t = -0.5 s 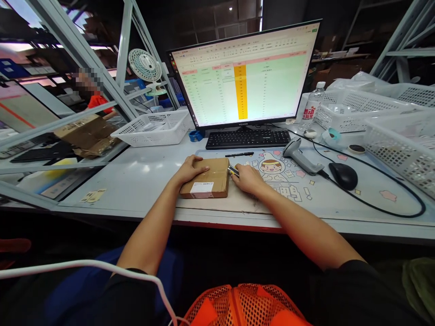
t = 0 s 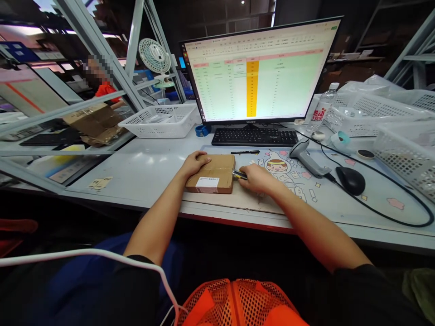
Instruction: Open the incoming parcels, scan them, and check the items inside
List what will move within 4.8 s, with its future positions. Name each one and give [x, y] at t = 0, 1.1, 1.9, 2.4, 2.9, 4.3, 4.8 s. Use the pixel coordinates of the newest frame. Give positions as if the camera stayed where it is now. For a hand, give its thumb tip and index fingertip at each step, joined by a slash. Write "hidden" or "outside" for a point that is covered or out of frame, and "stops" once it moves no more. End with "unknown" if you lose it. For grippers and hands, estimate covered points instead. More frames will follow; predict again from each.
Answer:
flat cardboard parcel with white label: [213, 174] [217, 176] [217, 177] [218, 177] [212, 183] [219, 180] [222, 176]
black and yellow utility knife: [241, 176] [248, 171] [243, 172] [250, 164] [204, 165] hidden [289, 189]
left hand: [210, 159]/[207, 155] [215, 193]/[206, 171] [212, 194]/[200, 176] [214, 193]/[205, 177] [214, 195]/[205, 177] [221, 195]/[219, 185] [221, 196]/[219, 187]
right hand: [240, 181]/[241, 181] [246, 174]/[245, 170] [245, 177]/[245, 175] [254, 175]/[252, 168] [200, 173]/[203, 173] [215, 166]/[214, 160] [227, 144]/[229, 147]

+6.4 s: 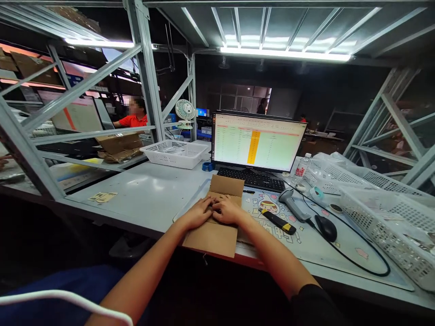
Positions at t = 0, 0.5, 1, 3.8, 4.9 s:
flat cardboard parcel with white label: [217, 222] [226, 216] [225, 216] hidden hidden
grey barcode scanner: [294, 206] [294, 206] [294, 206] [294, 206] [277, 193]
flat cream product box: hidden [230, 211] [230, 212] [225, 204] [236, 225]
left hand: [211, 210]/[217, 201] [221, 212]/[219, 202] [224, 217]/[224, 200] [220, 208]/[216, 203] [215, 222]/[217, 209]
right hand: [207, 212]/[209, 207] [251, 205]/[254, 194] [251, 207]/[249, 208] [301, 200]/[301, 199] [276, 203]/[280, 201]

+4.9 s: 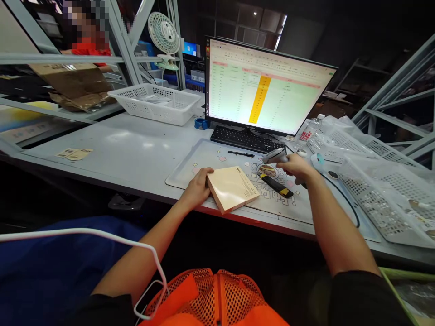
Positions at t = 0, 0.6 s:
left hand: [211, 185]/[213, 172] [211, 182]/[204, 170]

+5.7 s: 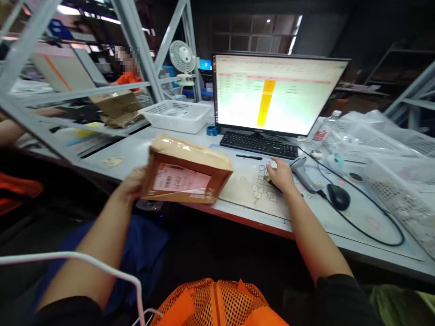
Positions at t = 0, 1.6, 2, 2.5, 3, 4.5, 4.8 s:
grey barcode scanner: [304, 175] [244, 211] [298, 166] [303, 174] hidden hidden hidden
taped cardboard parcel with pink label: [187, 172] hidden [221, 167] [221, 167] [220, 169] [223, 170] [224, 171]
right hand: [268, 165]/[269, 157] [261, 222]/[248, 208] [296, 176]/[302, 175] [303, 169]/[313, 165] [277, 154]/[280, 150] [257, 156]/[262, 164] [257, 159]/[265, 169]

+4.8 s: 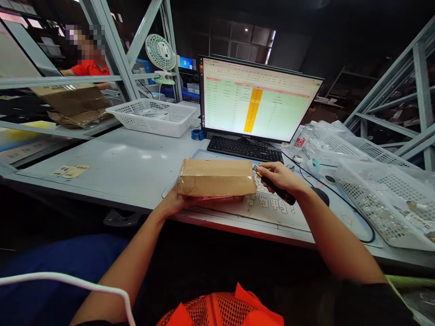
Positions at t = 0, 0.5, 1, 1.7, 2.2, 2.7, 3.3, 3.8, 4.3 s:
black and yellow utility knife: [276, 187] [280, 203] [286, 209] [244, 202] [250, 194] [232, 184] [255, 184] [264, 184] hidden
taped cardboard parcel with pink label: [217, 181] [218, 184] [210, 173] [202, 187] [180, 179] [198, 182] [190, 179] [200, 184] [204, 184]
left hand: [203, 197]/[198, 181] [202, 197]/[196, 180] [197, 188]/[179, 155] [199, 196]/[210, 164] [189, 192]/[173, 156] [188, 198]/[174, 157] [172, 194]/[158, 159] [184, 186]/[168, 159] [207, 181]/[202, 173]
right hand: [254, 169]/[260, 178] [257, 185]/[248, 184] [270, 190]/[265, 180] [236, 189]/[234, 167] [246, 200]/[236, 183] [224, 177]/[200, 166] [247, 179]/[226, 170] [262, 184]/[259, 176] [202, 168]/[202, 159]

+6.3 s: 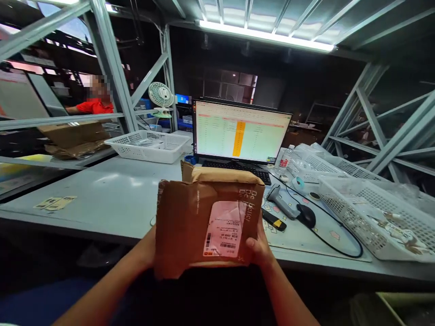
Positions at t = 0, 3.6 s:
left hand: [188, 224]/[191, 201] [178, 206]/[156, 184]
right hand: [250, 242]/[250, 199] [302, 205]/[303, 199]

